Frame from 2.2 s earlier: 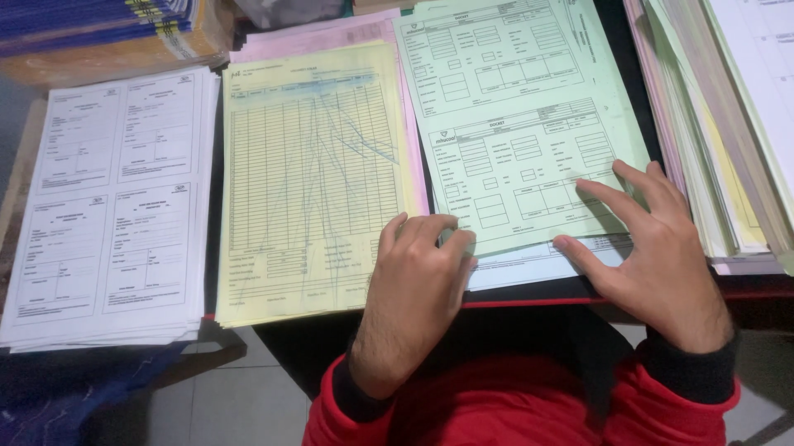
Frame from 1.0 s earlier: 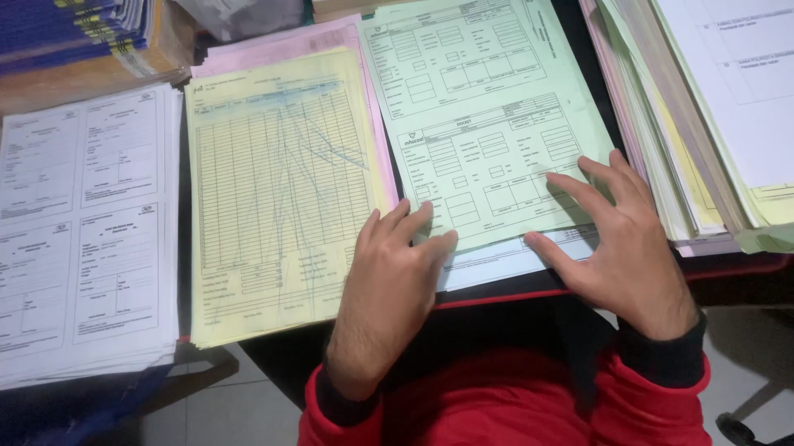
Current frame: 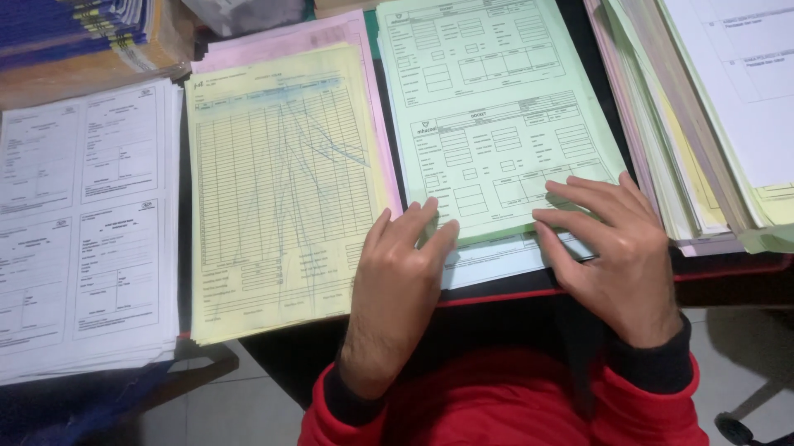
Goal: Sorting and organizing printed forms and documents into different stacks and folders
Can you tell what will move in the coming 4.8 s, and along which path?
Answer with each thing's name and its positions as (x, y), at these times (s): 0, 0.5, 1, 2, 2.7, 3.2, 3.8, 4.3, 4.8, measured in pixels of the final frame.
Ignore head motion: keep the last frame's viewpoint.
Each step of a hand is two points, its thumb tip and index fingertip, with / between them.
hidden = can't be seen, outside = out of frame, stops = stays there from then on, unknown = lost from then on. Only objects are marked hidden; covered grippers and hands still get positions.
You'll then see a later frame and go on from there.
left hand: (443, 240)/(450, 228) (462, 250)/(448, 223) (458, 250)/(443, 222) (458, 239)/(456, 224) (461, 240)/(465, 225) (459, 240)/(466, 220) (447, 243)/(467, 224) (456, 242)/(469, 223) (480, 260)/(467, 227)
right hand: (538, 223)/(538, 219) (527, 229)/(531, 223) (523, 238)/(533, 202) (515, 241)/(526, 195) (522, 240)/(527, 198) (526, 228)/(538, 182) (538, 216)/(547, 177) (494, 245)/(490, 205) (495, 243)/(495, 208)

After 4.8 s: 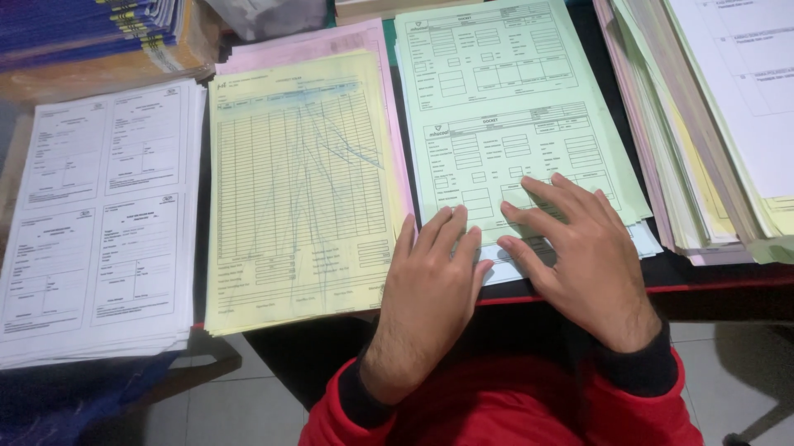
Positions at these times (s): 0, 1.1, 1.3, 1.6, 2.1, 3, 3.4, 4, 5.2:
white questionnaire sheet: (754, 77) (754, 77) (754, 77) (754, 77) (754, 77) (754, 77) (754, 77) (792, 33) (517, 140)
left hand: (488, 262)/(476, 230) (425, 278)/(385, 248) (423, 274)/(385, 252) (423, 275)/(386, 252) (421, 278)/(386, 247) (413, 280)/(384, 247) (413, 278)/(383, 248) (411, 280)/(381, 247) (421, 272)/(370, 242)
right hand: (503, 245)/(504, 212) (494, 231)/(512, 212) (490, 237)/(499, 198) (563, 228)/(575, 216) (781, 178)/(758, 220) (788, 183)/outside (779, 197)/outside outside (500, 242)/(505, 253)

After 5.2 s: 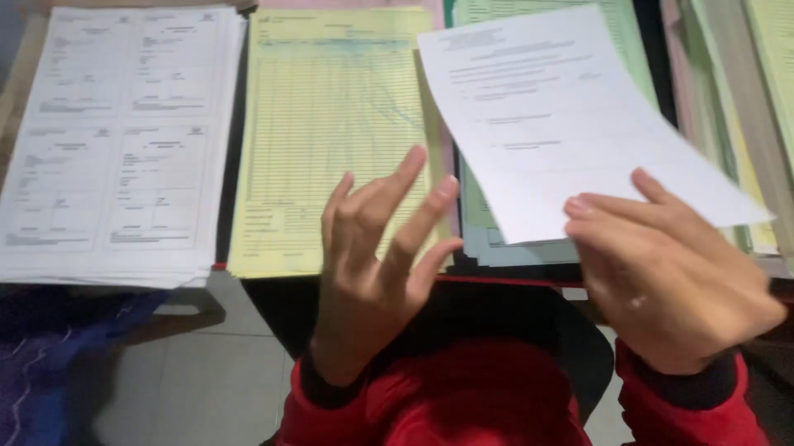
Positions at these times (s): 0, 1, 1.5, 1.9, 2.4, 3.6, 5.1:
white questionnaire sheet: (564, 124) (335, 162) (145, 179) (119, 166) (120, 160) (117, 197) (117, 197)
left hand: (459, 237)/(437, 191) (332, 224)/(318, 245) (74, 231)/(115, 239) (64, 305)/(79, 272) (100, 265)/(91, 237) (205, 227)/(179, 208) (382, 239)/(344, 201)
right hand: (560, 213)/(568, 223) (433, 237)/(379, 232) (342, 252)/(339, 234) (335, 265)/(336, 247) (339, 255)/(340, 245) (333, 254)/(338, 252) (400, 294)/(382, 264)

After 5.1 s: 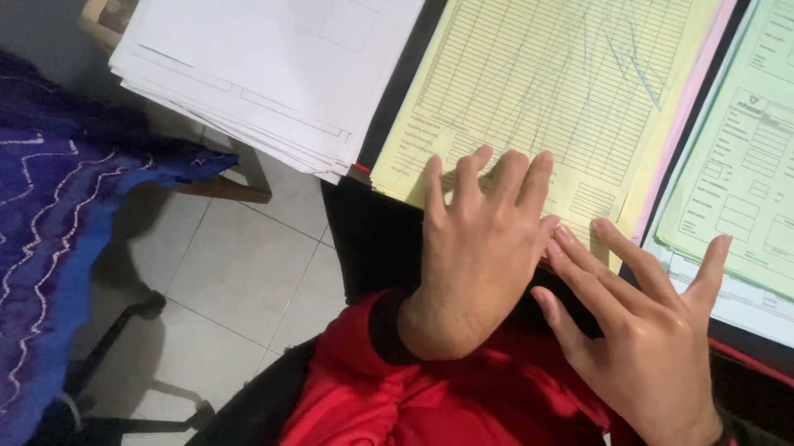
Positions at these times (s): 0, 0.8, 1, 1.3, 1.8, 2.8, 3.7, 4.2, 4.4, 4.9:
yellow form with black bar: hidden outside outside outside outside outside (627, 72) (563, 43) (557, 38) (557, 36)
left hand: (553, 215)/(544, 155) (536, 228)/(538, 157) (536, 222)/(538, 153) (542, 223)/(541, 151) (541, 222)/(543, 151) (551, 224)/(546, 151) (469, 169)/(440, 87) (391, 127)/(405, 113) (389, 131)/(404, 114) (531, 195)/(516, 201)
right hand: (543, 284)/(545, 245) outside outside outside outside outside (553, 213)/(532, 177) (510, 256)/(537, 178) (525, 252)/(536, 187) (540, 264)/(568, 190)

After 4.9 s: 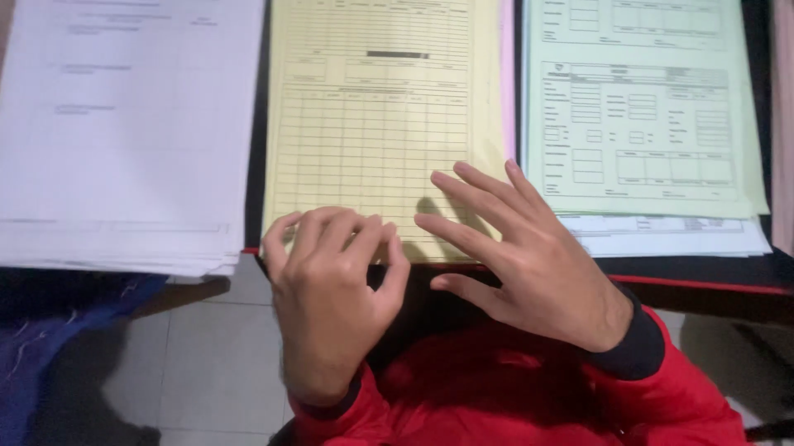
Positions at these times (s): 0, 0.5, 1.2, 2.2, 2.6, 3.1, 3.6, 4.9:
green checklist form: outside outside outside outside outside outside (564, 134) hidden
left hand: (391, 233)/(384, 241) (383, 229)/(381, 238) (374, 220)/(369, 240) (377, 221)/(376, 236) (381, 226)/(383, 233) (519, 258)/(514, 211) (417, 219)/(428, 216) (380, 229)/(370, 203)
right hand: (432, 285)/(418, 218) outside outside outside outside outside (652, 249)/(617, 245) unknown

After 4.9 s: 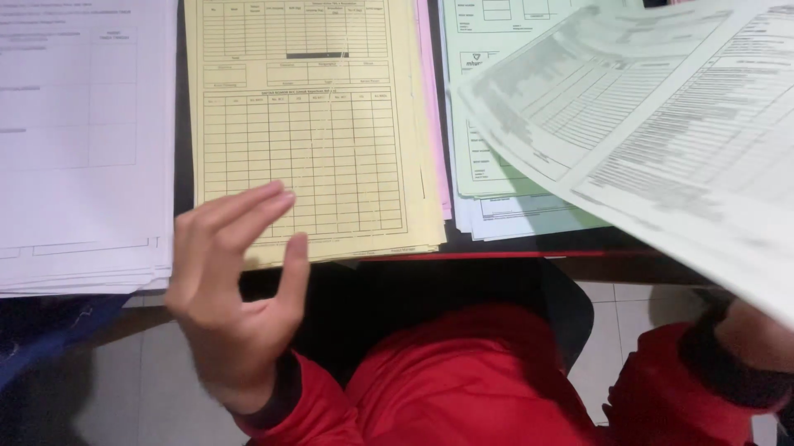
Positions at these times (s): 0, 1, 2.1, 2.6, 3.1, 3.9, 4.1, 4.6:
white signed letter: outside outside outside outside outside outside outside (577, 31)
left hand: (300, 226)/(281, 200) (444, 260)/(451, 246) (384, 241)/(363, 218) (383, 239)/(366, 217) (383, 234)/(373, 214) (367, 230)/(363, 211) (364, 225)/(361, 211) (378, 229)/(369, 208)

